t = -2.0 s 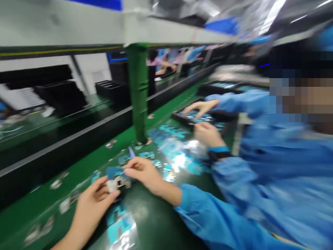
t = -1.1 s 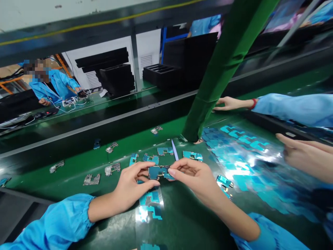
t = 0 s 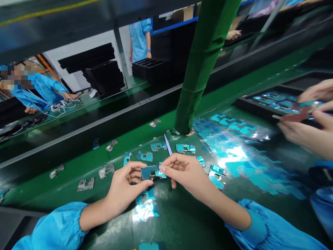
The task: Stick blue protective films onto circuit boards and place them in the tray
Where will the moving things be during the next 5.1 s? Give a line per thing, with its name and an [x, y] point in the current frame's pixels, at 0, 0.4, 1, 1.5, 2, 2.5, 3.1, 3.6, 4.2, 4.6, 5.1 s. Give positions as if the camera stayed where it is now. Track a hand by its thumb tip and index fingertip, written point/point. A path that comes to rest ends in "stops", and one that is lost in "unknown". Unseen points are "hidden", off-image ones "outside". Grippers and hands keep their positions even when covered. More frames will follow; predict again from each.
small silver circuit board: [153, 174] [153, 173] [153, 174] [151, 174] [154, 179] [168, 165] stops
blue protective film: [152, 172] [152, 171] [152, 173] [150, 172] [154, 178] [168, 165] stops
small silver circuit board: [111, 145] [111, 145] [111, 145] [111, 145] [111, 145] [111, 145] [111, 145] [111, 145] [111, 145] [111, 145] [147, 132]
blue protective film: hidden hidden hidden hidden hidden hidden [140, 188] [140, 188] [141, 183] [152, 166] [172, 150]
clear backing strip with blue films: [146, 219] [146, 219] [146, 219] [146, 219] [146, 219] [146, 219] [146, 219] [149, 229] [166, 225] [160, 217] [160, 217]
left hand: [152, 182]/[145, 168] [152, 182]/[146, 167] [153, 182]/[146, 169] [153, 183]/[146, 168] [152, 177]/[147, 176] [165, 239]/[169, 200] [138, 171]/[139, 171] [153, 194]/[150, 169] [152, 189]/[152, 168] [145, 167]/[142, 146] [146, 139]/[142, 134]
right hand: [158, 167]/[163, 171] [159, 169]/[163, 171] [159, 168]/[162, 170] [158, 171]/[161, 164] [160, 177]/[154, 157] [196, 136]/[204, 135] [149, 196]/[142, 177] [153, 184]/[148, 173] [154, 183]/[147, 183] [171, 163]/[171, 160] [174, 148]/[174, 147]

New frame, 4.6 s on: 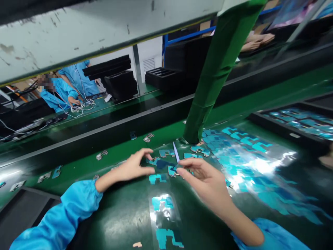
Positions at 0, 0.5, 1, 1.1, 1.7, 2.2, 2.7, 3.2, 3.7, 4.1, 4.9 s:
small silver circuit board: [149, 138] [159, 138] [158, 171] [156, 169] [157, 165] [162, 167] [165, 169] [166, 170] [167, 170] [168, 171] [166, 173]
blue protective film: [165, 165] [181, 154] [163, 167] [162, 168] [162, 167] [164, 168] [165, 169] [165, 169] [166, 170] [166, 171] [166, 173]
left hand: [155, 169]/[153, 150] [156, 143]/[153, 139] [164, 177]/[161, 162] [164, 178]/[161, 162] [165, 179]/[162, 166] [165, 180]/[161, 168] [166, 180]/[159, 169] [165, 180]/[158, 169] [165, 179]/[158, 168] [167, 179]/[158, 167] [164, 170]/[158, 169]
right hand: [180, 167]/[180, 164] [183, 154]/[183, 154] [176, 167]/[179, 167] [176, 169]/[180, 170] [175, 170]/[178, 172] [175, 169]/[178, 172] [175, 169]/[177, 172] [175, 168]/[178, 172] [174, 168]/[176, 172] [174, 168]/[175, 170] [169, 173]/[170, 163]

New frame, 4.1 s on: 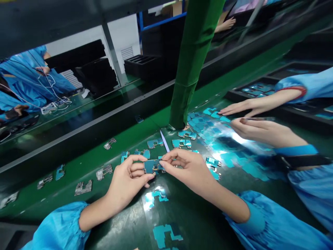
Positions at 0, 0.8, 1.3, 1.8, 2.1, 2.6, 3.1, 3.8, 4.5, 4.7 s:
small silver circuit board: [155, 167] [153, 167] [186, 173] [198, 175] [201, 174] [206, 171] stops
blue protective film: [153, 166] [153, 167] [186, 173] [198, 175] [201, 174] [206, 171] stops
small silver circuit board: [110, 144] [110, 144] [110, 144] [110, 144] [110, 144] [110, 144] [110, 144] [110, 144] [133, 127] [131, 129]
blue protective film: [149, 182] [149, 182] [149, 182] [149, 182] [149, 182] [149, 182] [155, 177] [150, 176] [160, 173] [161, 153]
clear backing strip with blue films: [161, 216] [161, 216] [161, 216] [161, 216] [161, 216] [161, 216] [160, 211] [158, 211] stops
left hand: [156, 175]/[145, 162] [151, 166]/[145, 165] [164, 201]/[165, 178] [167, 211]/[164, 189] [152, 181]/[150, 173] [161, 191]/[157, 167] [154, 175]/[155, 164] [147, 171]/[153, 160] [136, 133]/[130, 129] [135, 137]/[131, 130]
right hand: [161, 161]/[163, 163] [156, 168]/[157, 155] [187, 171]/[181, 166] [195, 166]/[194, 160] [162, 175]/[153, 162] [160, 175]/[154, 173] [158, 174]/[154, 168] [159, 168]/[158, 159] [166, 161]/[165, 166] [168, 155]/[168, 153]

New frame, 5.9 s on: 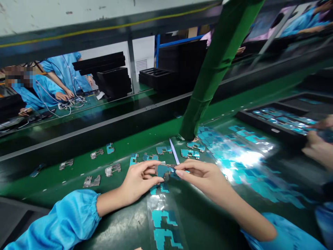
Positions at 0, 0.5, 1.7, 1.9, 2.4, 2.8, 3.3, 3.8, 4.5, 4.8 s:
small silver circuit board: [166, 173] [172, 175] [171, 174] [171, 175] [173, 174] [174, 173] [176, 174] [176, 175] [173, 174] [173, 171]
blue protective film: [166, 170] [169, 173] [169, 173] [169, 173] [170, 174] [171, 173] stops
right hand: [177, 171]/[175, 172] [177, 171]/[174, 173] [177, 170]/[177, 173] [177, 171]/[177, 173] [178, 171]/[177, 173] [178, 171]/[178, 173] [180, 171]/[180, 173] [179, 172]/[179, 173] [172, 174]/[171, 168] [171, 174]/[168, 165]

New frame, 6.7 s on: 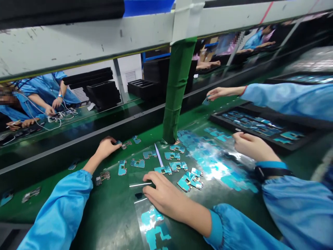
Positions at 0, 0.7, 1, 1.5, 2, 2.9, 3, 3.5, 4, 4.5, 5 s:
small silver circuit board: [126, 144] [126, 144] [126, 144] [126, 144] [130, 148] [141, 168] [145, 169] [147, 170] [150, 170] [152, 172] [153, 171]
blue protective film: [143, 191] [136, 212] [134, 206] [137, 192] [148, 161] [160, 159] [160, 160] [161, 162] stops
clear backing strip with blue films: [151, 219] [149, 232] [148, 228] [146, 225] stops
left hand: [123, 145]/[118, 145] [151, 163]/[152, 162] [154, 172]/[155, 167] [133, 147]/[131, 145] [136, 148]/[134, 146] [156, 168]/[156, 154] [156, 170]/[156, 155] [157, 172]/[155, 158] [158, 174]/[155, 161] stops
right hand: [150, 192]/[146, 195] [142, 210]/[139, 207] [142, 209]/[145, 206] [142, 193]/[142, 192] [154, 164]/[157, 164] [169, 157]/[172, 158] [169, 158]/[172, 159] [168, 159]/[171, 160] stops

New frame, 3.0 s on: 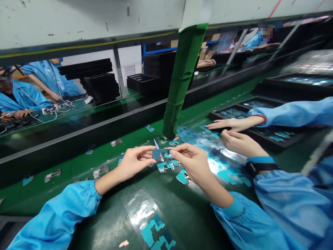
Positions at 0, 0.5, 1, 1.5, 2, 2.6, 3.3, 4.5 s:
small silver circuit board: [162, 156] [165, 157] [165, 158] [166, 159] [167, 159] [167, 159] [166, 158] [169, 159]
left hand: [157, 163]/[157, 149] [159, 166]/[156, 151] [160, 167]/[156, 155] [158, 167]/[156, 156] [158, 167]/[156, 157] [161, 167]/[155, 156] [161, 165]/[154, 155] [160, 165]/[157, 153]

